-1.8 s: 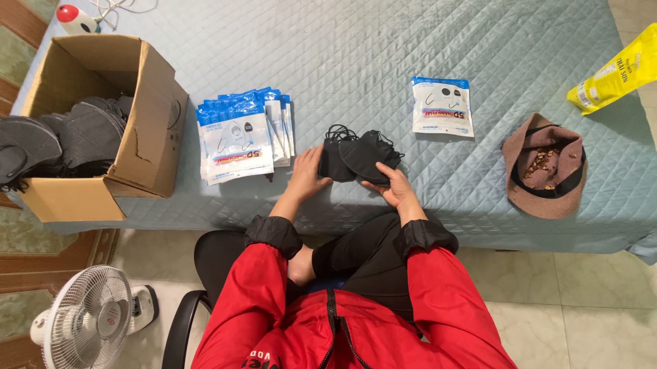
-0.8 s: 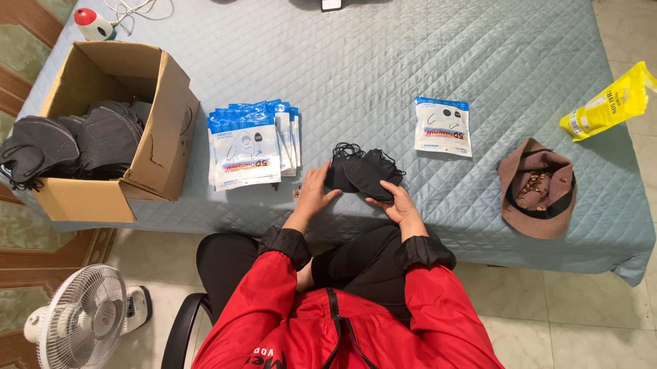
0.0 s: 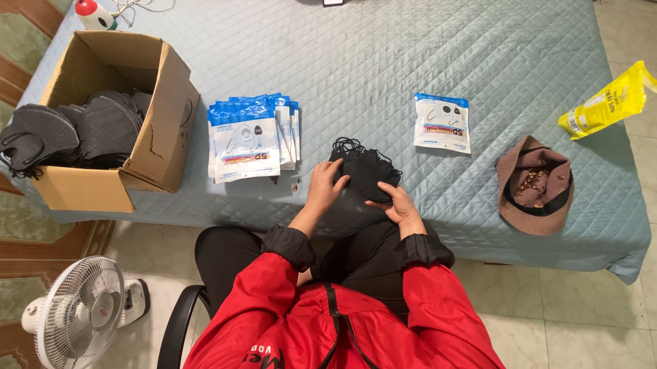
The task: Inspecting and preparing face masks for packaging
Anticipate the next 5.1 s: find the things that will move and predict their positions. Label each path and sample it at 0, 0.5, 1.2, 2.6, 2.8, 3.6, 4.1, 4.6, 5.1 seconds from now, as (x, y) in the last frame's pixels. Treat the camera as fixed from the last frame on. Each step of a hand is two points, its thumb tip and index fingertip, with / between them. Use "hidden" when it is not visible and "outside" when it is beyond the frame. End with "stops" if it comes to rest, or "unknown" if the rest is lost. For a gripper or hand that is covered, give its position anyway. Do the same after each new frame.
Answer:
stack of black face masks: (372, 176) (373, 177) (388, 172) (383, 170) (380, 172) (373, 176) (388, 169) (393, 165) (386, 167)
black face mask: (365, 176) (366, 176) (356, 167) (344, 168) (343, 162) (343, 162) hidden hidden hidden
black face mask: hidden hidden hidden (380, 166) (377, 169) (368, 172) (356, 168) (348, 164) (345, 165)
left hand: (349, 177)/(343, 159) (344, 175)/(343, 168) (332, 163)/(333, 158) (323, 169)/(326, 162) (321, 169)/(323, 163) (344, 172)/(343, 166) (332, 163)/(332, 159) (326, 167)/(326, 163) (323, 164)/(323, 162)
right hand: (377, 182)/(375, 178) (374, 182)/(372, 177) (386, 175)/(384, 171) (393, 172)/(386, 171) (387, 174)/(381, 172) (376, 180)/(374, 175) (387, 173)/(386, 168) (399, 167)/(397, 165) (393, 170)/(390, 168)

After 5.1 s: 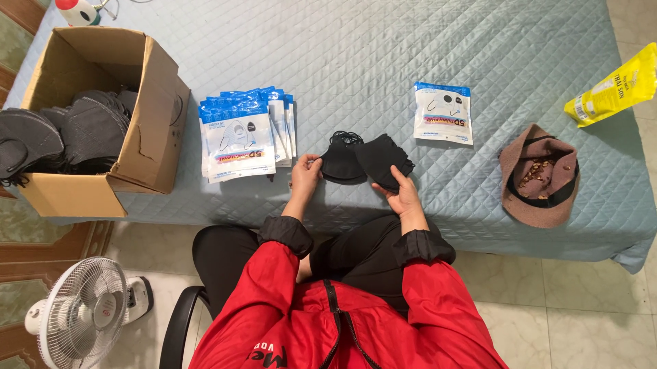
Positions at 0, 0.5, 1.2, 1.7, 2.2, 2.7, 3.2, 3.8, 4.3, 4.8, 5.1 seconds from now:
stack of black face masks: (384, 161) (380, 162) (372, 168) (387, 165) (393, 159) (390, 159) (388, 159) (387, 159) (386, 160) (382, 162) (373, 165)
black face mask: (381, 160) (377, 161) (364, 168) (358, 166) (342, 159) (343, 158) (343, 158) (343, 157) (342, 158) (339, 152) (339, 152)
black face mask: hidden hidden hidden hidden (392, 158) (388, 158) (386, 159) (385, 158) (383, 159) (379, 162) (368, 165)
left hand: (320, 159)/(320, 157) (319, 160)/(319, 154) (343, 165)/(341, 159) (335, 160)/(335, 155) (321, 162)/(319, 157) (321, 163)/(320, 154) (321, 162)/(321, 154) (321, 162)/(321, 154) (322, 163)/(322, 154) (317, 160)/(316, 151) (341, 159)/(339, 148)
right hand: (392, 165)/(389, 162) (388, 167)/(383, 163) (376, 173)/(374, 167) (384, 166)/(383, 162) (399, 162)/(398, 162) (394, 163)/(393, 162) (393, 162)/(391, 162) (392, 163)/(391, 161) (395, 162)/(390, 162) (386, 166)/(383, 163) (379, 171)/(377, 165)

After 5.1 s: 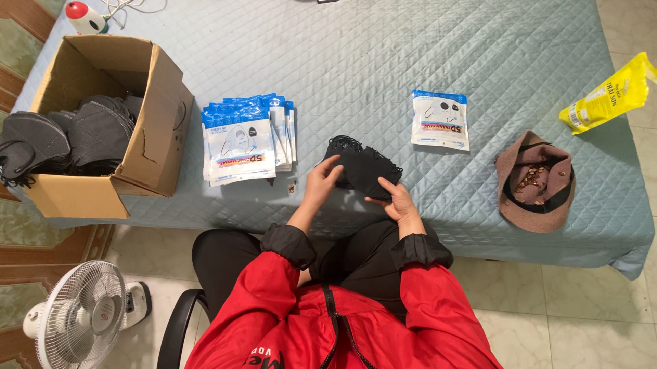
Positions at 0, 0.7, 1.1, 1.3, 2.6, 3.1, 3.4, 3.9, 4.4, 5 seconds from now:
stack of black face masks: (373, 172) (379, 176) (390, 172) (392, 165) (372, 176) (374, 172) (370, 174) (373, 173) (377, 173) (385, 173)
black face mask: (366, 171) (363, 173) (359, 165) (347, 152) (339, 163) (339, 155) (339, 155) (339, 155) (339, 155) hidden
black face mask: hidden hidden hidden (390, 163) (368, 176) (371, 172) (366, 173) (367, 173) (362, 172) (359, 171)
left hand: (341, 166)/(339, 155) (340, 167)/(339, 164) (334, 158)/(334, 154) (324, 154)/(323, 150) (322, 168)/(322, 161) (318, 167)/(315, 160) (343, 169)/(338, 157) (345, 171)/(344, 169) (339, 166)/(340, 160) (338, 166)/(338, 162)
right hand: (379, 178)/(376, 172) (378, 176)/(377, 170) (382, 175)/(382, 168) (394, 169)/(395, 167) (374, 179)/(373, 172) (382, 171)/(378, 169) stops

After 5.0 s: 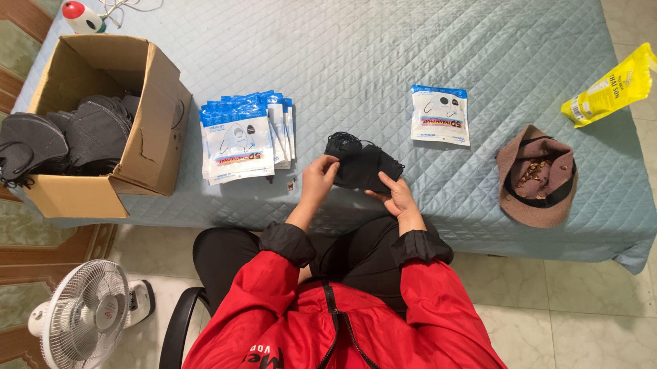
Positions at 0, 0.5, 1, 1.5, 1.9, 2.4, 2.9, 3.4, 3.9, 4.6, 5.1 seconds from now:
black face mask: (359, 169) (341, 163) (340, 163) (340, 163) (339, 163) (331, 163) stops
left hand: (338, 164)/(338, 161) (318, 164)/(319, 156) (321, 164)/(323, 156) (321, 164)/(322, 157) (322, 164)/(322, 157) (382, 217)/(389, 206) outside outside outside (297, 182)/(296, 181) (275, 183)/(274, 181)
right hand: (379, 172)/(379, 165) (392, 167)/(393, 164) (385, 169)/(385, 164) stops

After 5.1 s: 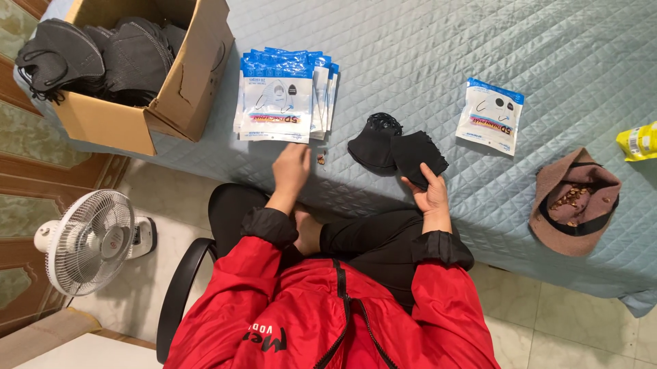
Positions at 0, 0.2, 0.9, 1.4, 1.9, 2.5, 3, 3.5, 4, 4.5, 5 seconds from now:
stack of black face masks: (418, 157) (418, 156) (418, 159) (418, 158) (421, 157) (421, 156) (413, 160) (413, 160) (434, 157) (420, 159) (408, 159)
black face mask: (416, 156) (416, 155) (415, 157) (416, 156) (419, 156) (418, 155) (408, 158) (406, 158) (380, 135) (374, 144) (374, 145)
left hand: (308, 151)/(308, 149) (298, 151)/(297, 148) (299, 152)/(296, 149) (328, 158)/(328, 156) outside (410, 360)/(436, 360) (394, 155)/(386, 131) (386, 152)/(387, 145) (362, 135)/(364, 125) (354, 143)/(355, 135) (376, 174)/(371, 123)
right hand: (421, 162)/(423, 158) (421, 162)/(423, 158) (421, 164)/(423, 158) (422, 163)/(422, 158) (424, 164)/(424, 157) (425, 163)/(423, 155) (423, 161)/(418, 156) (421, 159)/(416, 154) (441, 155)/(435, 155) (429, 157)/(423, 158) (417, 157)/(411, 155)

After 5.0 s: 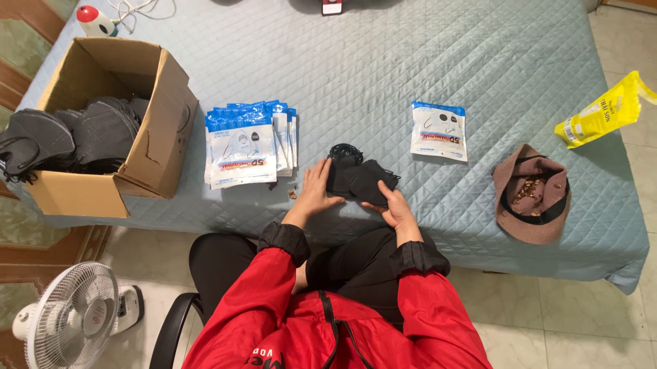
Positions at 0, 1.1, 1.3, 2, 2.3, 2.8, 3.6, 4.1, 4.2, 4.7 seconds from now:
left hand: (344, 202)/(331, 156) (344, 201)/(331, 161) (344, 200)/(331, 162) (344, 200)/(332, 162) (344, 200)/(332, 163) (343, 201)/(332, 163) (344, 199)/(331, 163) (355, 189)/(348, 170) (353, 188)/(344, 170) (346, 186)/(344, 182)

